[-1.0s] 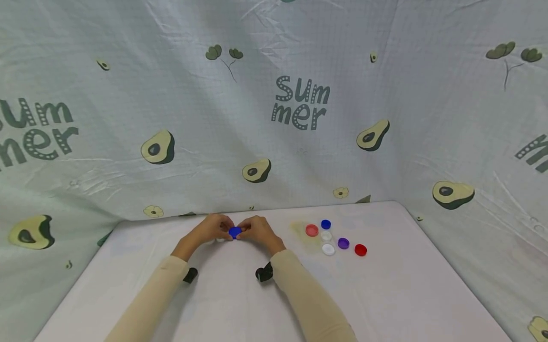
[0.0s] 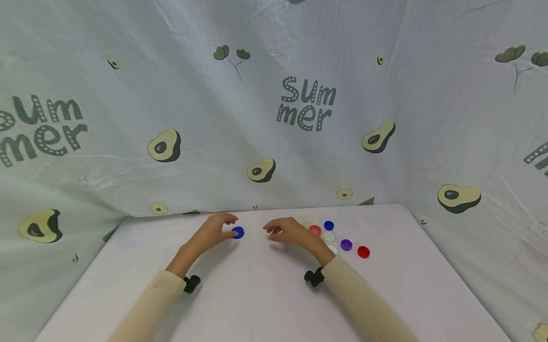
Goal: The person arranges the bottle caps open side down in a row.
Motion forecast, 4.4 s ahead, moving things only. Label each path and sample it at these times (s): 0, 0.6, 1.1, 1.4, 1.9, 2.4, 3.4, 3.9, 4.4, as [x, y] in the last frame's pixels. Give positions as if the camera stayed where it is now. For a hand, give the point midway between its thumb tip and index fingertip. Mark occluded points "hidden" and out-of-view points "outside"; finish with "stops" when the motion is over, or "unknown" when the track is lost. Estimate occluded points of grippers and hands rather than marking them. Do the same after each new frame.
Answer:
plain white bottle cap: [332, 249] [332, 249] [332, 249] [332, 249] [332, 249] [331, 250] [328, 235] [322, 230] [317, 224]
left hand: [234, 226] [269, 236] [292, 243] [304, 250] [317, 245] [322, 249] [321, 236] [313, 230] [309, 225]
right hand: [263, 233] [324, 237] [338, 248] [338, 251] [335, 250] [334, 251] [330, 238] [323, 232] [318, 228]

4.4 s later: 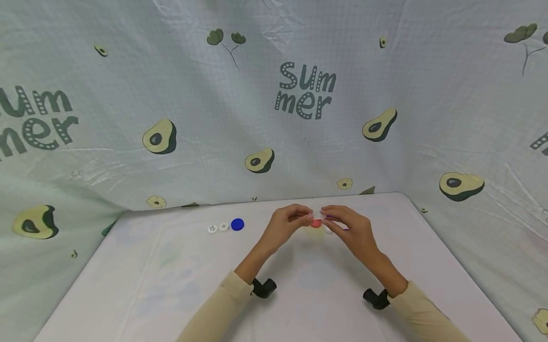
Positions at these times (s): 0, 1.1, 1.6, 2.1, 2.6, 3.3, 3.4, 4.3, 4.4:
plain white bottle cap: [317, 215] [305, 211] [284, 207] [268, 203] [260, 205] [252, 208] [252, 208] [251, 219] [252, 220]
left hand: [309, 216] [298, 213] [278, 209] [262, 206] [254, 206] [248, 209] [248, 209] [246, 222] [247, 223]
right hand: [319, 218] [305, 214] [283, 210] [266, 206] [258, 206] [251, 209] [250, 210] [250, 221] [250, 222]

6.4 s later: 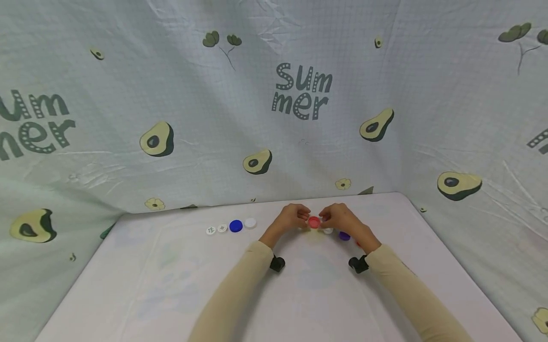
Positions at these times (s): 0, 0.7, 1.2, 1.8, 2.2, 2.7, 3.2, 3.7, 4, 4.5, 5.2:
pink bottle cap: [314, 222] [314, 222] [313, 213] [306, 214] [301, 211] [296, 209] [290, 209] [271, 214] [264, 216] [254, 221] [247, 223]
left hand: [306, 220] [309, 222] [307, 214] [302, 214] [295, 211] [290, 205] [283, 212] [266, 216] [259, 219] [250, 223] [243, 226]
right hand: [316, 222] [314, 223] [312, 215] [306, 215] [302, 214] [296, 212] [289, 213] [269, 216] [262, 219] [251, 222] [245, 225]

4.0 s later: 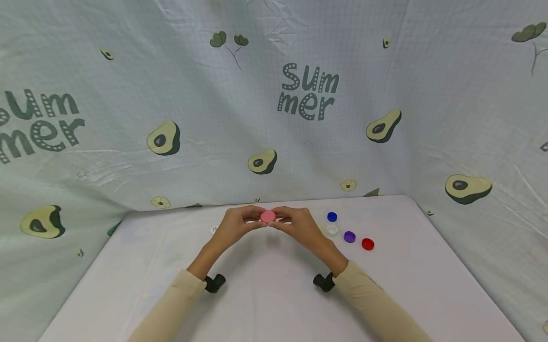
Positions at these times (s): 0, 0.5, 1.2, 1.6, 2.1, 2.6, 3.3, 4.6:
pink bottle cap: [268, 217] [258, 221] [251, 223] [251, 225] [252, 228] [254, 233] [255, 235] hidden
left hand: [264, 219] [254, 223] [247, 225] [246, 226] [247, 230] [249, 234] [251, 237] [284, 226]
right hand: [266, 219] [256, 222] [249, 225] [250, 226] [250, 230] [251, 233] [253, 237] [311, 225]

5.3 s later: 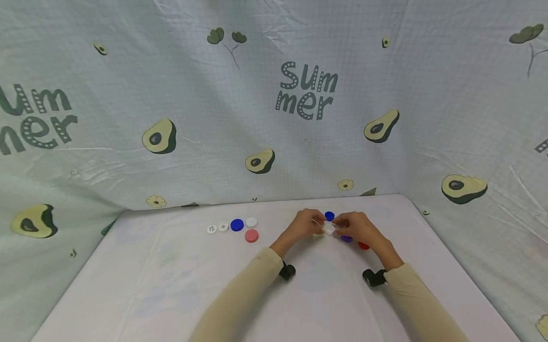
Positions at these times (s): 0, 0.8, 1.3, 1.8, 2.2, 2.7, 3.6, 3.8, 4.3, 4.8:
white bottle cap with blue logo: [329, 228] [329, 225] [326, 217] [317, 213] [315, 212] [316, 213] [302, 207] [296, 208] [282, 215] [265, 216]
left hand: [321, 227] [324, 225] [321, 218] [314, 211] [310, 210] [308, 212] [297, 208] [291, 210] [277, 217] [261, 218]
right hand: [330, 228] [329, 226] [326, 220] [318, 214] [317, 214] [314, 214] [299, 210] [293, 212] [282, 217] [264, 218]

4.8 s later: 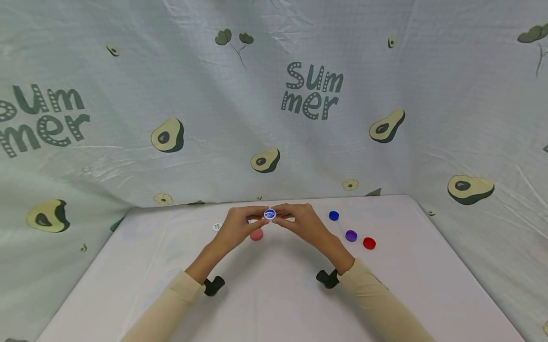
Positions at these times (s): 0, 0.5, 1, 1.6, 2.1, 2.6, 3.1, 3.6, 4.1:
white bottle cap with blue logo: [270, 215] [256, 218] [247, 219] [241, 222] [240, 223] [241, 223] [241, 225] [241, 229] [240, 233]
left hand: [266, 216] [253, 220] [243, 222] [237, 224] [236, 226] [236, 226] [236, 228] [236, 230] [235, 236]
right hand: [268, 216] [255, 220] [246, 221] [239, 223] [238, 225] [239, 225] [239, 227] [239, 231] [239, 236]

